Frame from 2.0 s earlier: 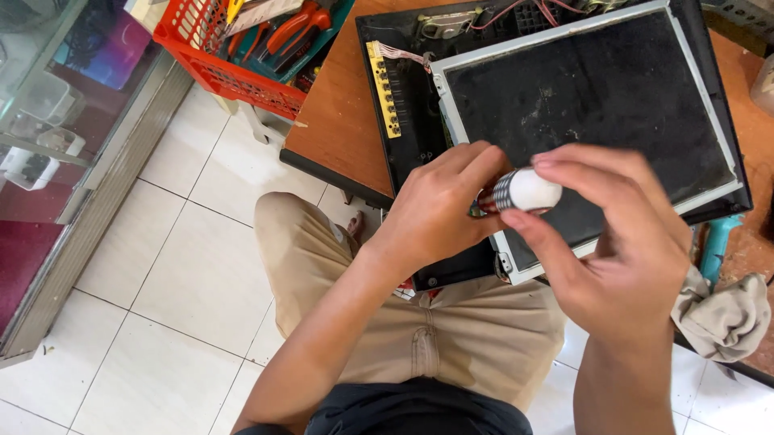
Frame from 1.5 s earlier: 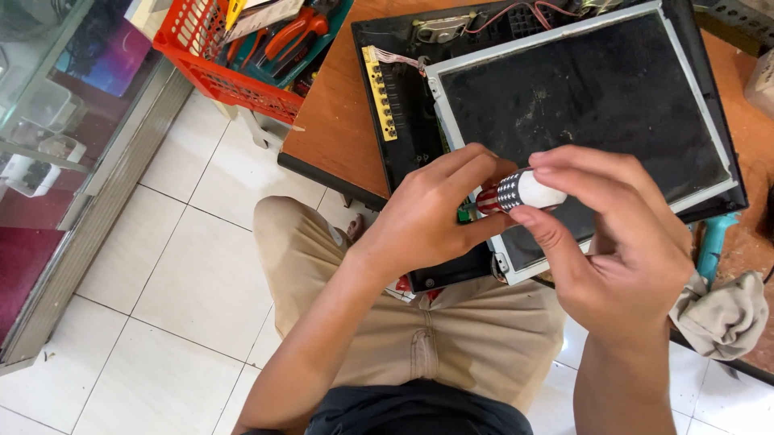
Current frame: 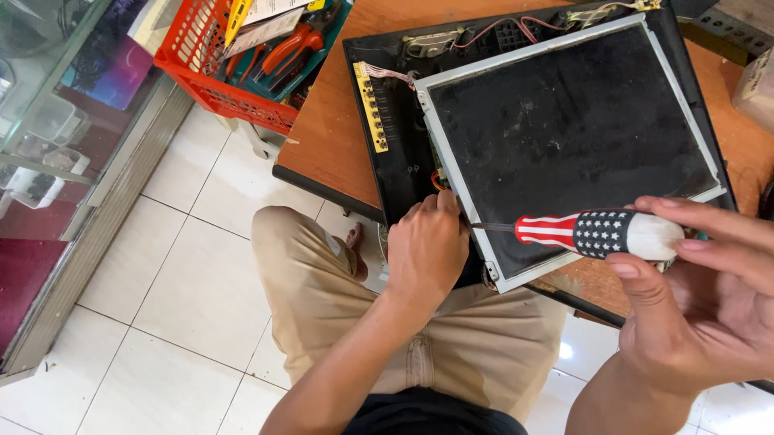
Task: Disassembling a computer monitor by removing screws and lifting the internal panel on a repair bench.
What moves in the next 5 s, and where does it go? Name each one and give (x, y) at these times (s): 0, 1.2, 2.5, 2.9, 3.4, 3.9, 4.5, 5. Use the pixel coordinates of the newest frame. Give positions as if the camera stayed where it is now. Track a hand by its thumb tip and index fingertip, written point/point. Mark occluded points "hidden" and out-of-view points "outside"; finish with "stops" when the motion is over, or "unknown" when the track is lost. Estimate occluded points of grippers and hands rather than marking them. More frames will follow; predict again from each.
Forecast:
stars-and-stripes screwdriver: (576, 232) (581, 237) (580, 238) (577, 239) (579, 239) (582, 240) (559, 245) (569, 249)
left hand: (446, 227)/(446, 220) (445, 230)/(449, 219) (445, 209)/(434, 223) (423, 217)/(436, 228) (423, 225)/(434, 234) (434, 231)/(436, 235) stops
right hand: (621, 247)/(689, 251) (627, 252)/(697, 257) (628, 255)/(700, 256) (625, 252)/(692, 257) (627, 254)/(692, 260) (632, 255)/(690, 262) (598, 263)/(653, 264) (613, 266)/(668, 271)

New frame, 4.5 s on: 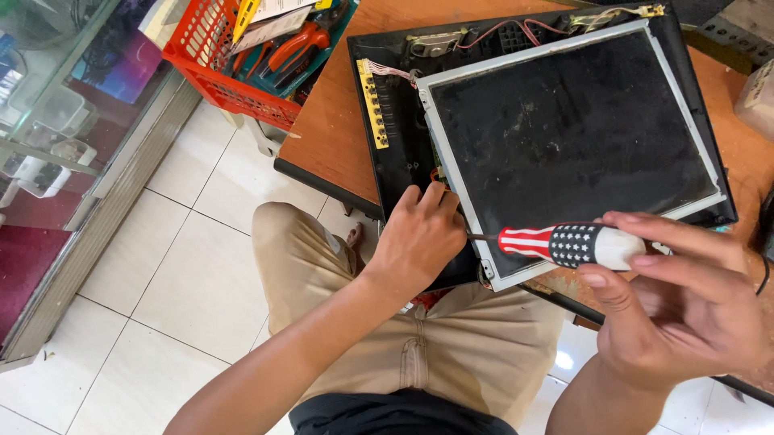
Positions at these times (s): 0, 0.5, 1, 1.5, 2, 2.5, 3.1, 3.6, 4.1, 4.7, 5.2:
stars-and-stripes screwdriver: (554, 243) (563, 247) (562, 249) (566, 250) (570, 249) (568, 248) (569, 250) (569, 250) (570, 252) (567, 250) (572, 255)
left hand: (431, 222)/(432, 239) (428, 225)/(433, 238) (434, 225)/(435, 232) (424, 222)/(430, 235) (427, 222)/(434, 232) (432, 219)/(432, 233) (431, 221)/(434, 232) (433, 232)/(439, 238) (428, 222)/(436, 232) (433, 215)/(434, 226) (448, 221)/(432, 231)
right hand: (592, 262)/(646, 264) (606, 265)/(661, 270) (606, 265)/(660, 273) (612, 268)/(667, 274) (615, 265)/(669, 273) (612, 266)/(664, 272) (615, 265)/(668, 273) (613, 263)/(667, 277) (615, 270)/(671, 278) (610, 269)/(662, 275) (616, 272)/(669, 280)

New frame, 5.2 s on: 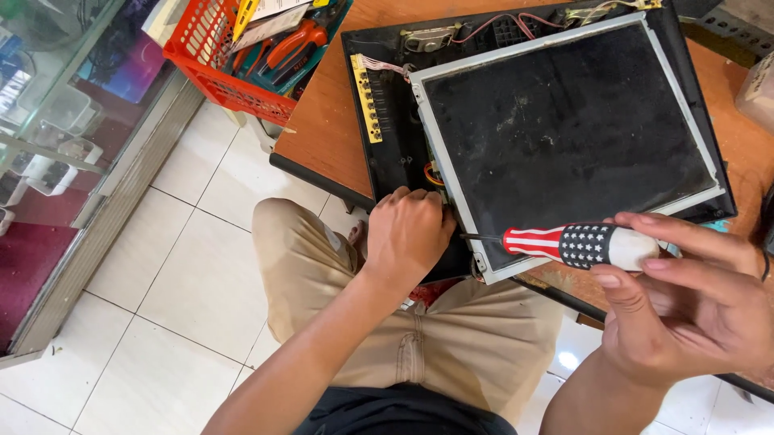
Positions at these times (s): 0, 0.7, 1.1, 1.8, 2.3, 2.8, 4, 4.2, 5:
stars-and-stripes screwdriver: (561, 244) (488, 226) (473, 217) (492, 229) (631, 165) (600, 118) (629, 120) (622, 143) (468, 77)
left hand: (444, 215)/(427, 225) (434, 214)/(435, 221) (428, 213)/(427, 231) (435, 215)/(431, 230) (417, 182)/(419, 179) outside (409, 112)/(414, 56) (422, 126)/(427, 73) (420, 89)/(427, 84)
right hand: (604, 261)/(657, 268) (496, 253)/(537, 258) (480, 237)/(523, 242) (505, 248)/(559, 256) (746, 180)/outside (673, 111)/(699, 119) (718, 119)/(734, 107) (725, 149)/(735, 134) (484, 88)/(514, 56)

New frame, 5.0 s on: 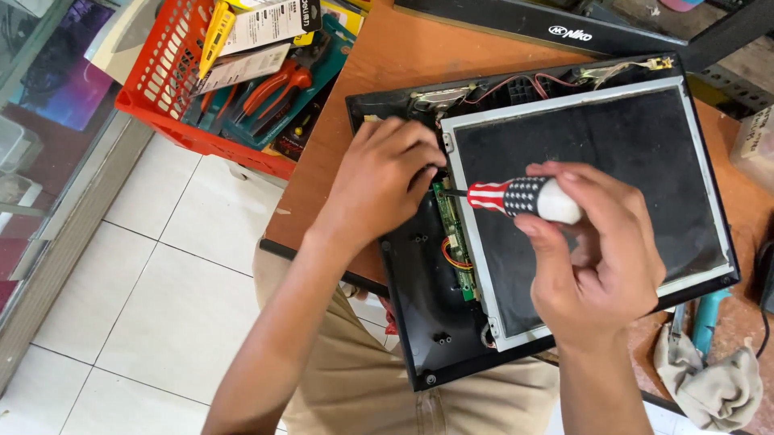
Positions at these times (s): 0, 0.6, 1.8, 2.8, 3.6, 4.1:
stars-and-stripes screwdriver: (508, 197) (498, 176) (488, 143) (488, 151) (504, 148) (509, 150)
left hand: (429, 164)/(438, 162) (416, 173)/(434, 176) (419, 186)/(440, 178) (419, 181)/(438, 188) (428, 189)/(439, 188) (423, 185)/(439, 186)
right hand: (529, 214)/(564, 181) (509, 179)/(537, 146) (489, 155)/(527, 94) (491, 159)/(516, 119) (528, 136)/(558, 96) (505, 145)/(557, 109)

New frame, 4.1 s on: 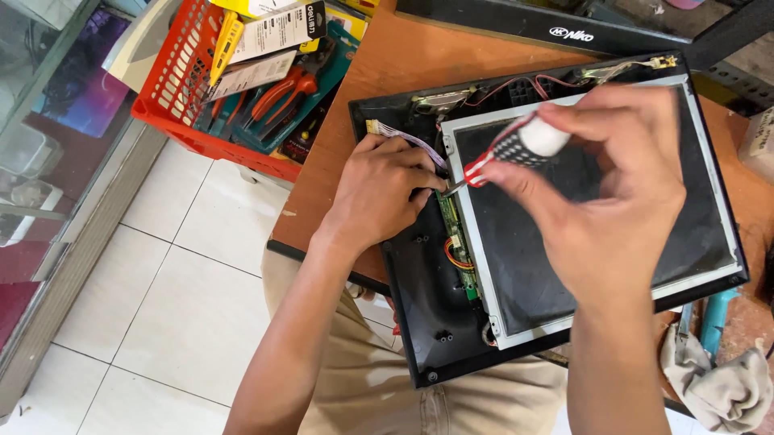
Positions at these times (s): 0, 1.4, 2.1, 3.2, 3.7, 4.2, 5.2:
stars-and-stripes screwdriver: (505, 152) (519, 154) (517, 153) (526, 157) (525, 156) (529, 155) (549, 163)
left hand: (427, 186)/(443, 188) (429, 187)/(442, 189) (430, 187)/(442, 189) (428, 188)/(441, 188) (429, 187)/(442, 187) (432, 187)/(443, 186) (469, 179)/(500, 152)
right hand: (502, 148)/(552, 112) (541, 149)/(584, 110) (550, 143)/(593, 98) (541, 137)/(584, 105) (551, 145)/(578, 115) (576, 146)/(604, 108) (586, 158)/(644, 109)

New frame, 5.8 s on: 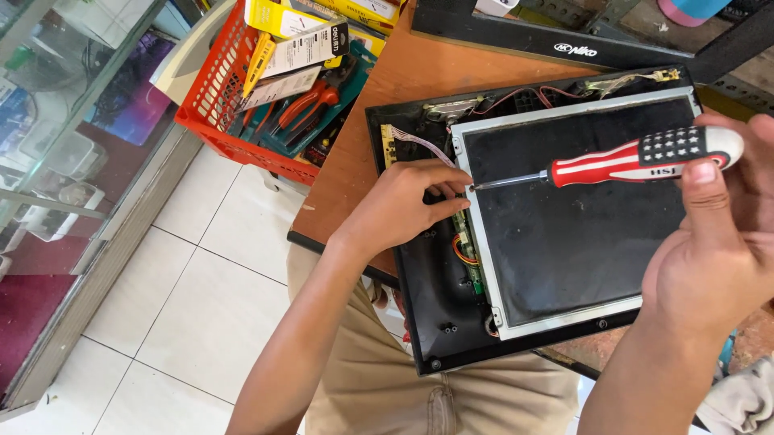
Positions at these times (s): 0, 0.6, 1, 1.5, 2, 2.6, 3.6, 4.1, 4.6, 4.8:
stars-and-stripes screwdriver: (611, 166) (641, 169) (642, 182) (616, 199) (617, 198) (615, 199) (592, 206) (594, 207) (593, 212) (593, 217)
left hand: (468, 206)/(472, 187) (474, 191)/(478, 184) (478, 186)/(484, 176) (487, 186)/(494, 179) (487, 183)/(493, 177) (490, 183)/(500, 175) (512, 13)/(518, 17) outside unknown
right hand: (700, 164)/(752, 124) (746, 177)/(760, 141) (725, 187)/(756, 161) (695, 200)/(713, 186) (694, 199)/(712, 186) (693, 200)/(710, 189) (664, 206)/(673, 197) (666, 212)/(675, 200) (650, 213)/(675, 197) (635, 215)/(653, 195)

